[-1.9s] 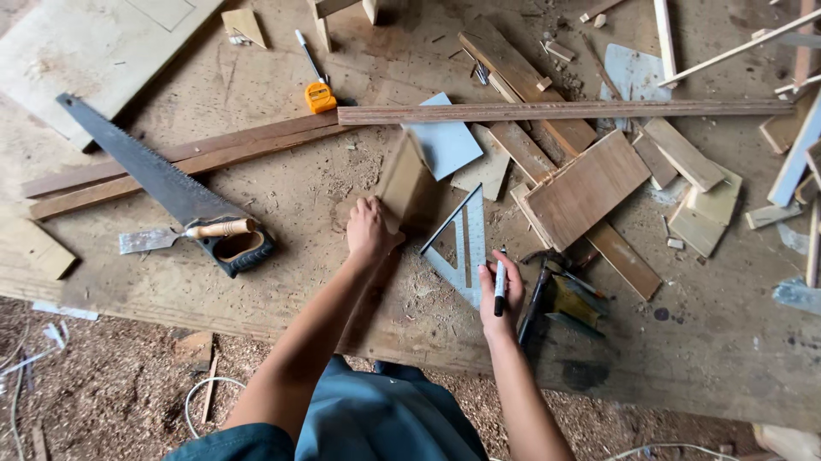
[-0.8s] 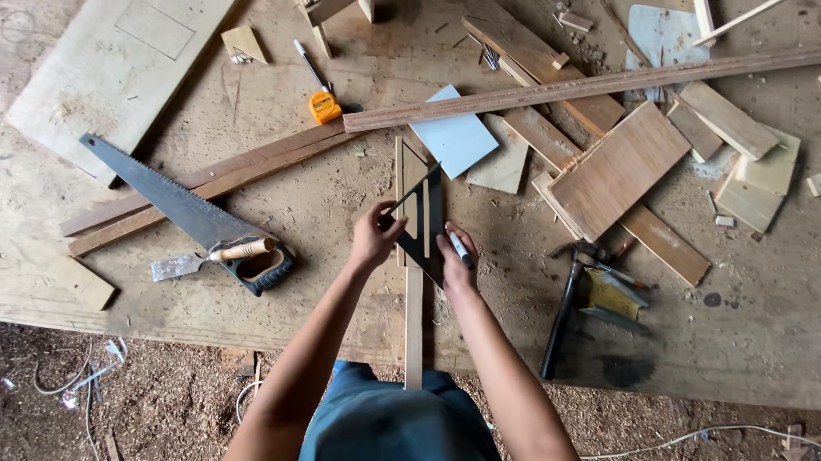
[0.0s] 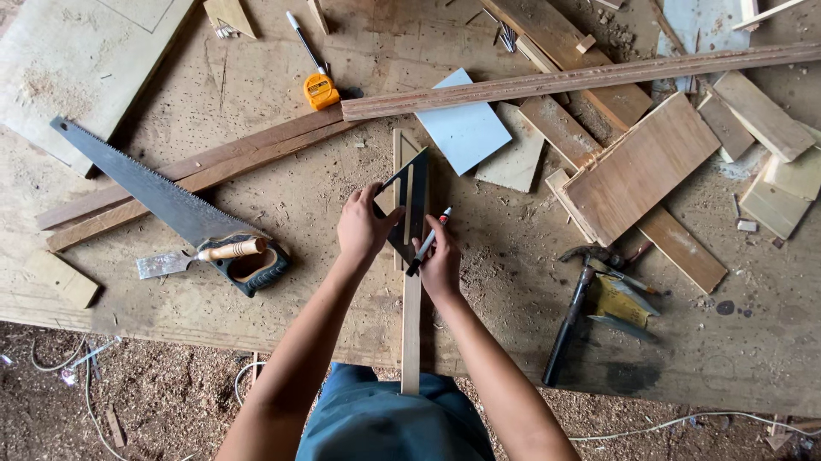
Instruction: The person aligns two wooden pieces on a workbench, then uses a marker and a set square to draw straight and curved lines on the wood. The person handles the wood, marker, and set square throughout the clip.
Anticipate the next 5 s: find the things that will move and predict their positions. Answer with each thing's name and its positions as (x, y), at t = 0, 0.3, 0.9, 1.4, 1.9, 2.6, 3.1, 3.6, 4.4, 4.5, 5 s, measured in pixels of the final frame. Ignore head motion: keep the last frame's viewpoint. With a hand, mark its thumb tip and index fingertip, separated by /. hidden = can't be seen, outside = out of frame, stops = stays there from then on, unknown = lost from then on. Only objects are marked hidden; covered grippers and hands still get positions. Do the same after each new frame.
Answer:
wooden blade-shaped piece with handle: (410, 250) (390, 252) (387, 255) (388, 253) (389, 253) (390, 255) (383, 261) (372, 265) stops
triangular metal set square: (405, 207) (388, 216) (376, 203) (380, 200) (383, 196) (382, 198) (374, 203) (376, 205) (385, 210) stops
white marker with black cap: (430, 239) (407, 250) (407, 239) (406, 236) (405, 239) (406, 240) (403, 249) (393, 254) (432, 218) (430, 217) (425, 210)
left hand: (401, 211)/(374, 187) (382, 198)/(362, 195) (360, 188)/(349, 191) (375, 193)/(348, 194) (380, 187)/(373, 174) (370, 189)/(372, 186) (366, 193)/(368, 189) (369, 194)/(372, 191) (376, 199)/(381, 197) stops
right hand: (412, 238)/(428, 217) (395, 248)/(404, 227) (398, 236)/(403, 213) (392, 236)/(400, 212) (403, 241)/(402, 215) (400, 234)/(403, 215) (399, 246)/(403, 224) (387, 252)/(393, 229) (419, 208)/(423, 199) (416, 206)/(419, 200) (410, 201)/(412, 195)

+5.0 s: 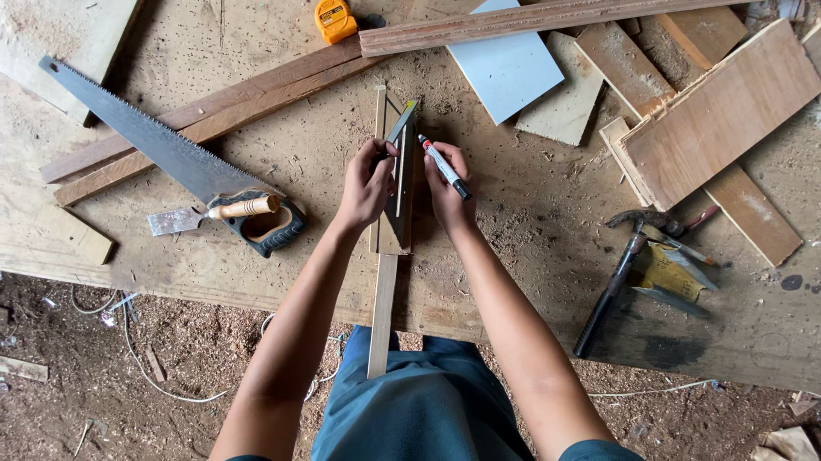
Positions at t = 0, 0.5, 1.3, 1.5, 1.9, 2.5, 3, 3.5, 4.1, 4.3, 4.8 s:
white marker with black cap: (445, 168) (442, 164) (440, 166) (441, 165) (442, 164) (442, 165) (442, 166) (443, 169) (444, 204) (443, 220) (444, 251)
right hand: (427, 157)/(430, 149) (423, 153)/(427, 145) (423, 154)/(426, 146) (422, 153)/(425, 144) (424, 153)/(427, 146) (424, 153)/(427, 147) (425, 155)/(428, 148) (425, 157)/(428, 151) (424, 190)/(426, 187) (423, 211)/(426, 205) (424, 241)/(424, 233)

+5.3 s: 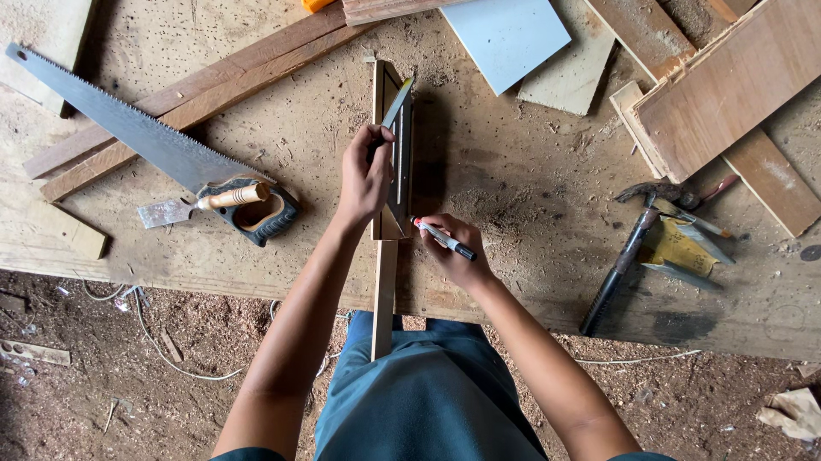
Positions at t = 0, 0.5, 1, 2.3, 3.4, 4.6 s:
wooden blade-shaped piece with handle: (389, 216) (389, 216) (389, 216) (383, 225) (374, 252) (432, 204)
triangular metal set square: (398, 151) (398, 154) (393, 147) (485, 232) stops
white marker with black cap: (445, 239) (444, 252) (472, 243) (494, 221) (413, 318) (450, 217)
left hand: (387, 143)/(392, 141) (386, 144)/(392, 143) (381, 144)/(383, 143) (395, 209)/(348, 187) (332, 227)/(278, 186) (342, 212)/(325, 187)
right hand: (422, 232)/(422, 223) (422, 246)/(423, 237) (453, 226)/(451, 222) (481, 212)/(491, 190) (390, 306)/(390, 279) (426, 213)/(434, 184)

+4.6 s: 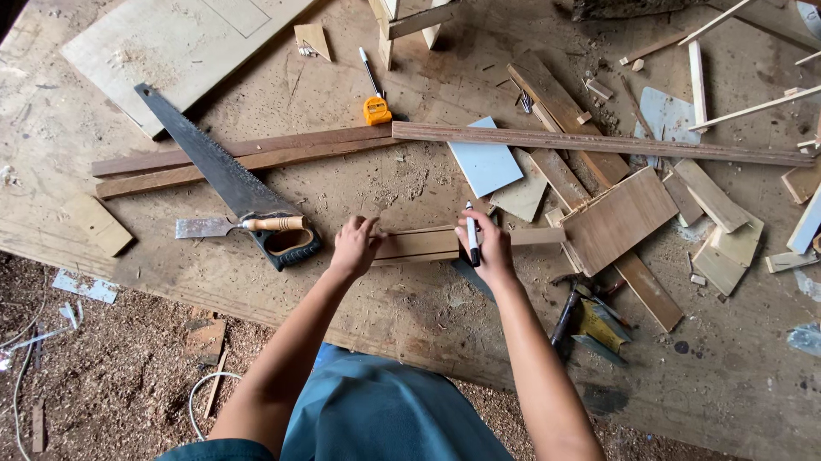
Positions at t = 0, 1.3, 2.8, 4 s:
wooden blade-shaped piece with handle: (449, 242) (439, 225) (442, 208) (438, 198)
white marker with black cap: (471, 234) (422, 259) (417, 240) (461, 250)
right hand: (458, 229)/(465, 214) (410, 258)/(424, 239) (409, 236)/(416, 218) (447, 244)/(460, 227)

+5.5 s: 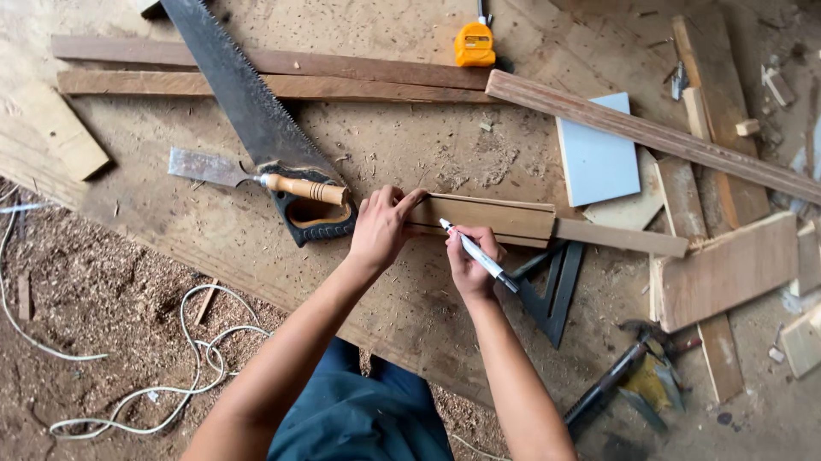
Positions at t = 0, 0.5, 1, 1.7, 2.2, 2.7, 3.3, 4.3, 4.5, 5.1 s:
white marker with black cap: (478, 255) (467, 248) (460, 241) (459, 238) (453, 240) stops
right hand: (455, 231)/(460, 228) (445, 222)/(454, 222) (439, 215)/(451, 215) (435, 211)/(446, 212) (427, 214)/(438, 215) (419, 220)/(432, 219) (417, 220)/(431, 218) (425, 214)/(436, 215) stops

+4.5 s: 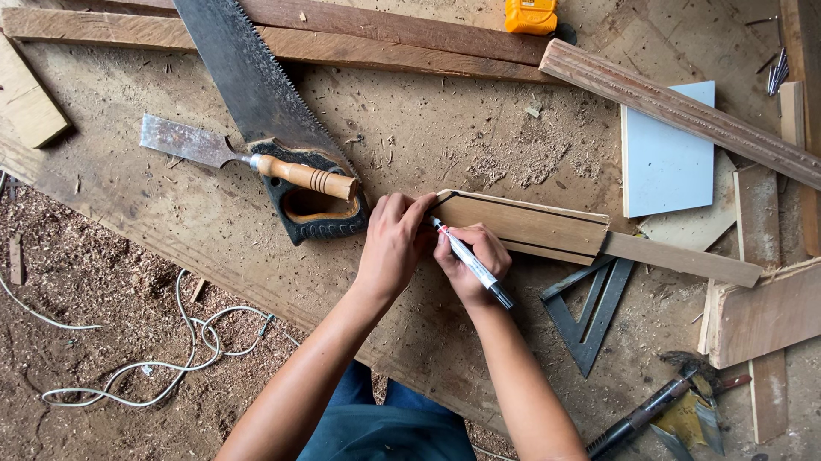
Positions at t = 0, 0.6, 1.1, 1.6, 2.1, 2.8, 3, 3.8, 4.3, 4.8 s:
white marker with black cap: (472, 262) (469, 262) (499, 259) (532, 251) (528, 268) (551, 259) (550, 258) (545, 260) stops
right hand: (441, 228)/(454, 231) (439, 228)/(453, 232) (471, 223)/(484, 229) (502, 216)/(515, 222) (496, 231)/(509, 236) (518, 228)/(530, 231) (517, 227)/(531, 229) (515, 226)/(529, 230) stops

